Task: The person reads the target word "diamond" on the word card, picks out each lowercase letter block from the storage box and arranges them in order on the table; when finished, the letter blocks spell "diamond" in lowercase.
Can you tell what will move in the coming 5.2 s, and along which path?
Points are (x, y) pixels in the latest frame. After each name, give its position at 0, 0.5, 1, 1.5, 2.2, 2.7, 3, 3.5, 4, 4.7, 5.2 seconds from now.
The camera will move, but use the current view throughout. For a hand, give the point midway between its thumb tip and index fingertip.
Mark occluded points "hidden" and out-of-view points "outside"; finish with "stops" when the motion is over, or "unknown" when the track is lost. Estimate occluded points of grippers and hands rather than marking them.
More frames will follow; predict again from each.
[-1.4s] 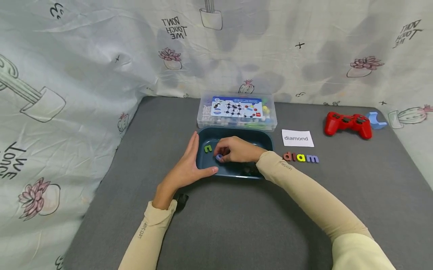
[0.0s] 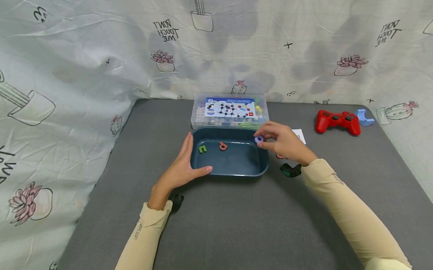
purple letter o block: (259, 140) (273, 140) (293, 143) (311, 149) (315, 157) stops
right hand: (255, 142) (269, 142) (290, 144) (307, 150) (312, 157) (312, 158) (312, 158) (310, 134) (286, 114) (235, 105) (204, 120)

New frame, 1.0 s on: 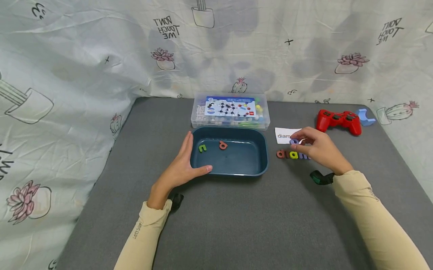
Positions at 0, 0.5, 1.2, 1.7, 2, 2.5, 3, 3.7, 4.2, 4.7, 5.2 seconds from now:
purple letter o block: (294, 142) (312, 149) (315, 157) stops
right hand: (291, 143) (308, 149) (313, 157) (312, 157) (312, 158) (311, 133) (287, 113) (236, 104) (205, 119) (198, 138) (198, 151)

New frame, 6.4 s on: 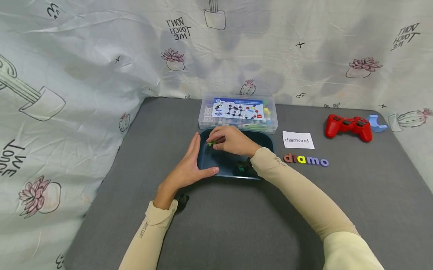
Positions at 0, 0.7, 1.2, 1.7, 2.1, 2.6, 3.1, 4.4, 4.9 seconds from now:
green letter n block: (211, 144) (231, 140) (251, 135) (266, 137) (280, 139) (300, 141) (319, 146) (333, 162) (333, 162)
right hand: (207, 145) (228, 140) (248, 136) (263, 138) (277, 140) (300, 142) (319, 147) (334, 164) (333, 164)

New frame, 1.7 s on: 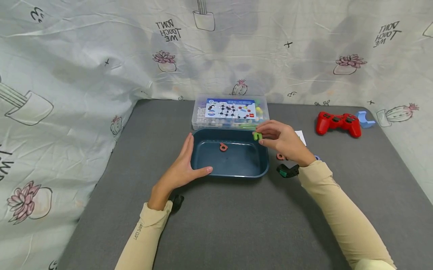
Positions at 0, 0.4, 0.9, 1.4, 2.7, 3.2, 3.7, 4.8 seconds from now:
green letter n block: (257, 136) (271, 138) (290, 139) (309, 143) (324, 159) stops
right hand: (255, 136) (269, 138) (291, 140) (310, 145) (325, 160) (325, 160) (322, 144) (281, 115)

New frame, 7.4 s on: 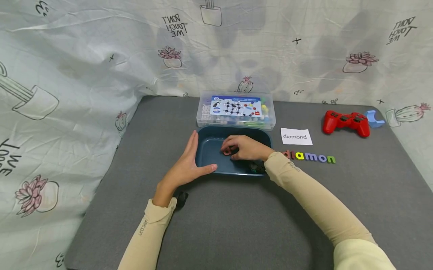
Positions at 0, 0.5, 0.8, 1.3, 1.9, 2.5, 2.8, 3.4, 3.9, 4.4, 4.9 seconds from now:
reddish-brown letter d block: (227, 151) (229, 150) (229, 150) (227, 148) (234, 140) (243, 136) (253, 135) (275, 135) (293, 135) (311, 136) (330, 139)
right hand: (223, 155) (225, 155) (224, 155) (223, 150) (228, 142) (240, 138) (250, 136) (272, 135) (291, 136) (310, 137) (329, 139)

